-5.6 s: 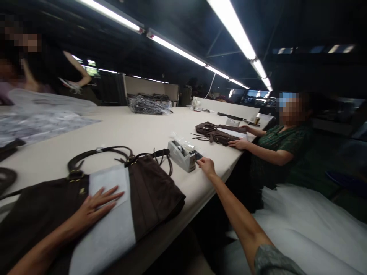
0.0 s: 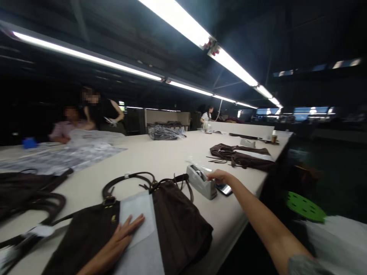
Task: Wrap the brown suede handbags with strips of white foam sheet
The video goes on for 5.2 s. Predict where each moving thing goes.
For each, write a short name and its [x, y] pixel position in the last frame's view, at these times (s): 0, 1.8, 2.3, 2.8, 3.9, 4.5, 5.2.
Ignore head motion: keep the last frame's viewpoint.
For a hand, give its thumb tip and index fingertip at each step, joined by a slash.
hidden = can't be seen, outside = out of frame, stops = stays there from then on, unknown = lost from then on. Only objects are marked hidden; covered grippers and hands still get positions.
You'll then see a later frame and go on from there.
white foam sheet strip: [139, 233] [141, 251] [144, 248] [147, 247] [143, 249] [137, 249] [133, 255]
piece of clear tape: hidden [216, 199] [141, 240] hidden [135, 239] hidden hidden
left hand: [130, 236]/[141, 219] [129, 244]/[144, 222] [131, 241]/[142, 217] [141, 238]/[144, 220] [134, 248]/[143, 218] [130, 242]/[141, 217] [130, 240]/[139, 217]
right hand: [205, 176]/[208, 180] [206, 191]/[209, 200] [143, 225]/[145, 230] unknown

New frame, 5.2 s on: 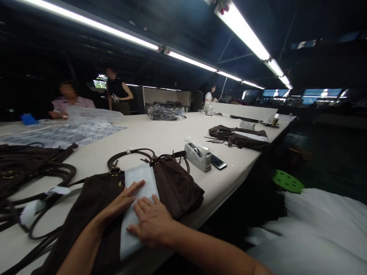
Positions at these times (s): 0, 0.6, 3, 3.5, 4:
brown suede handbag: [131, 210] [131, 210] [164, 181] [149, 200] [132, 146]
white foam sheet strip: [139, 208] [138, 206] [151, 178] [143, 200] [140, 140]
right hand: [124, 226]/[134, 204] [140, 222]/[149, 217] [188, 199]/[192, 195] [210, 198]/[209, 204] [174, 127]/[174, 128]

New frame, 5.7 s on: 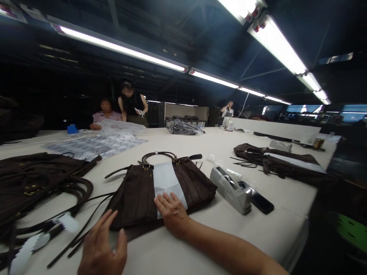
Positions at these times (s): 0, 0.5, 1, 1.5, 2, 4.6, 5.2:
brown suede handbag: [163, 191] [163, 191] [165, 189] [165, 197] [170, 201] [161, 203] [172, 199]
white foam sheet strip: [168, 188] [168, 188] [169, 186] [164, 198] [169, 198] [170, 193] [171, 197]
left hand: [124, 227]/[118, 209] [139, 231]/[141, 208] [133, 231]/[139, 211] [106, 219]/[103, 215] [93, 229]/[102, 235] unknown
right hand: [160, 209]/[153, 199] [200, 198]/[198, 202] [192, 183]/[192, 184] [183, 232]/[187, 246] [111, 202]/[107, 202] [148, 219]/[149, 208] [154, 219]/[149, 210]

